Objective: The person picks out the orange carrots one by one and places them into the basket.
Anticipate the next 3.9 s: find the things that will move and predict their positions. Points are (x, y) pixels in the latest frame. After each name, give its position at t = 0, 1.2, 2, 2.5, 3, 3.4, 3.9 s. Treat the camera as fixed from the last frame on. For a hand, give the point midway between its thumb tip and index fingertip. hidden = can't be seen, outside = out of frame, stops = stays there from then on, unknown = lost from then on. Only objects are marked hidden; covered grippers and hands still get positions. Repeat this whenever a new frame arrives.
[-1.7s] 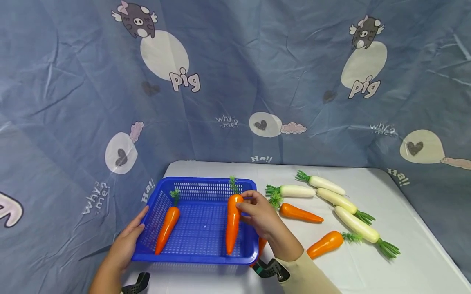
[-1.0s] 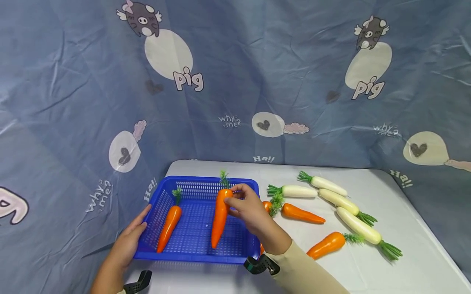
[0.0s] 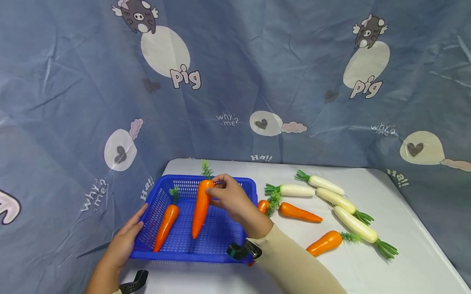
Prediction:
orange toy carrot: (202, 207) (182, 215) (184, 226) (185, 226) (182, 227) stops
right hand: (204, 187) (183, 195) (186, 208) (187, 209) (186, 212) (182, 216) (183, 216)

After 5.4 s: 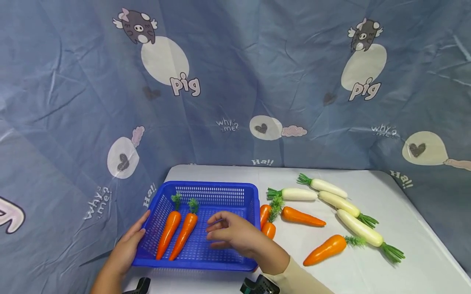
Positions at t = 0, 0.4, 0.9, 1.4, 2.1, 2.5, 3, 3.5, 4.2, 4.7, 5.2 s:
right hand: (203, 230) (215, 229) (222, 239) (232, 248) (254, 244) (268, 241) (284, 242) (299, 241) (318, 244) (329, 246) (336, 245)

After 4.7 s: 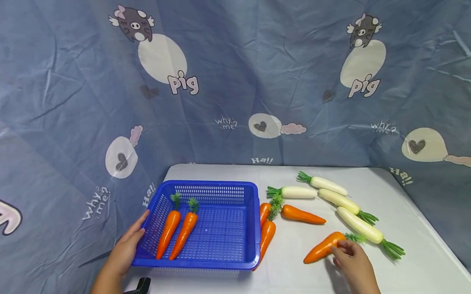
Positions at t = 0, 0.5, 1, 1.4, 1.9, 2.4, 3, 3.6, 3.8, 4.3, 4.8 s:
lighter orange toy carrot: (326, 246) (327, 247) (324, 246) (322, 245) (324, 247) (326, 247) (323, 248) (316, 250) (313, 248) (305, 246) (298, 245)
right hand: (329, 244) (336, 242) (330, 235) (329, 235) (329, 235) (330, 235) (325, 233) (316, 233) (314, 231) (305, 229) (298, 228)

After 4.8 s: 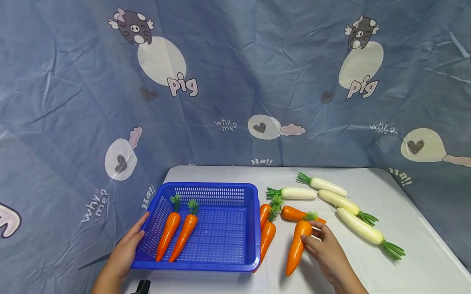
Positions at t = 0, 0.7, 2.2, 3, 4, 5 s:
lighter orange toy carrot: (298, 246) (284, 247) (264, 248) (259, 245) (248, 244) (233, 241)
right hand: (298, 229) (285, 228) (263, 227) (258, 225) (246, 223) (231, 220)

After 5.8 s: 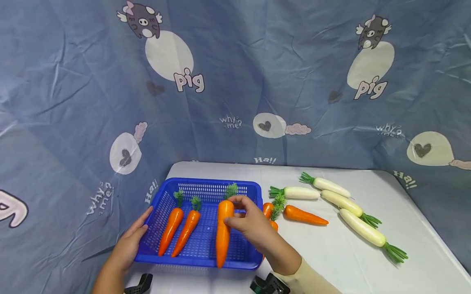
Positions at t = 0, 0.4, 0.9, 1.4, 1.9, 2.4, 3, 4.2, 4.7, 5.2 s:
lighter orange toy carrot: (223, 231) (217, 230) (210, 225) (200, 219) (198, 226) (203, 226) (203, 232) stops
right hand: (220, 211) (213, 209) (205, 206) (197, 202) (195, 209) (200, 208) (203, 208) (200, 207) (202, 208) (209, 207)

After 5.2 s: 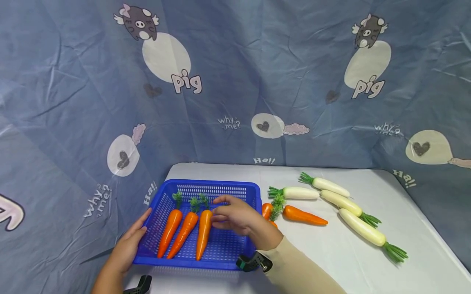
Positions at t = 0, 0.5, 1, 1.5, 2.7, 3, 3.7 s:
right hand: (208, 208) (217, 208) (225, 205) (236, 205) (268, 213) (275, 216) (286, 214)

